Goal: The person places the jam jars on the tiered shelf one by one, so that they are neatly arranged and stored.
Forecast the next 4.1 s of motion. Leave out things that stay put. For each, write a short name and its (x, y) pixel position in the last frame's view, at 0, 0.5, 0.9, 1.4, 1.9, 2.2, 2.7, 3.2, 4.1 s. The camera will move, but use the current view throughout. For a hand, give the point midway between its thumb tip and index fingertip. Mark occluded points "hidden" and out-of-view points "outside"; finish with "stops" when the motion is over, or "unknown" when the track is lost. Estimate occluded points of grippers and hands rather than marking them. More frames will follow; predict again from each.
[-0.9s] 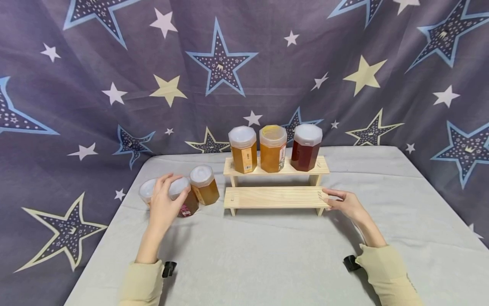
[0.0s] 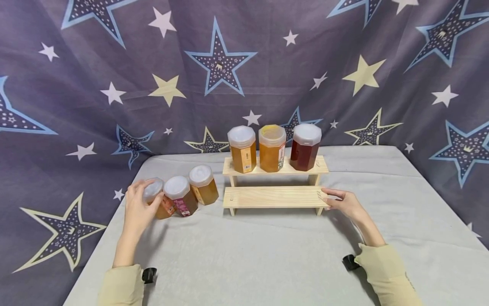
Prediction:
amber jam jar with orange-red label: (158, 198) (158, 198) (158, 198) (158, 199) (157, 199) (156, 200) (152, 206) (154, 205) (193, 196)
left hand: (155, 188) (152, 189) (153, 190) (153, 189) (151, 190) (150, 190) (146, 193) (148, 193) (188, 186)

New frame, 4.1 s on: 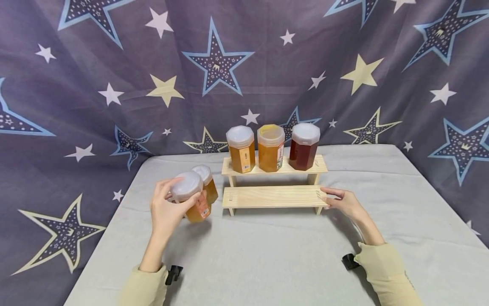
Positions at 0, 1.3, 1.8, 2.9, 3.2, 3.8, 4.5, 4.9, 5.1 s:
amber jam jar with orange-red label: (191, 197) (248, 188) (271, 186) (300, 183) (305, 183) stops
left hand: (186, 186) (248, 180) (272, 178) (300, 174) (305, 174) (307, 175) (301, 177) (293, 180) (288, 181)

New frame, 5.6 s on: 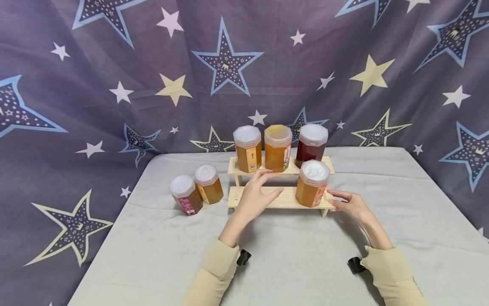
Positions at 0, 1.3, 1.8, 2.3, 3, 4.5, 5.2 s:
left hand: (276, 182) (220, 181) (202, 183) (189, 183) (181, 183) (182, 185) (183, 190)

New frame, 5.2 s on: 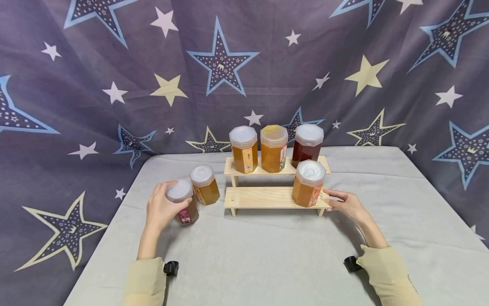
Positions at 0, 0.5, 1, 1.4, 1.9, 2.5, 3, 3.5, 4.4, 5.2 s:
dark jam jar with magenta label: (183, 202) (189, 204) (202, 202) (220, 195) (238, 191) (257, 187) (268, 185) (276, 185) stops
left hand: (179, 191) (186, 194) (200, 191) (218, 186) (236, 181) (256, 178) (267, 176) (275, 176) (278, 175) (266, 179)

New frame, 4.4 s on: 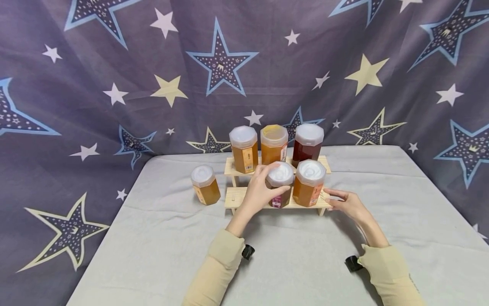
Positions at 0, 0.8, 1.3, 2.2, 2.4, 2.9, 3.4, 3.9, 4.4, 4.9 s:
left hand: (279, 175) (266, 179) (248, 178) (219, 178) (214, 177) (207, 176) stops

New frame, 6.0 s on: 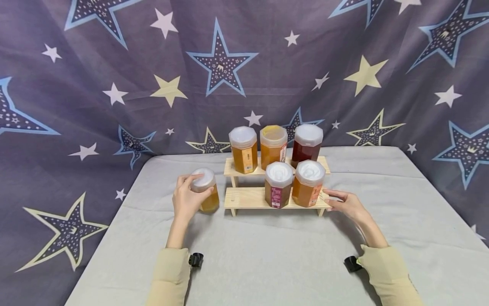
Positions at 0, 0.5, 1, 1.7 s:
golden yellow jam jar: (205, 190) (207, 188) (215, 187) (232, 185)
left hand: (203, 181) (205, 180) (212, 179) (230, 178)

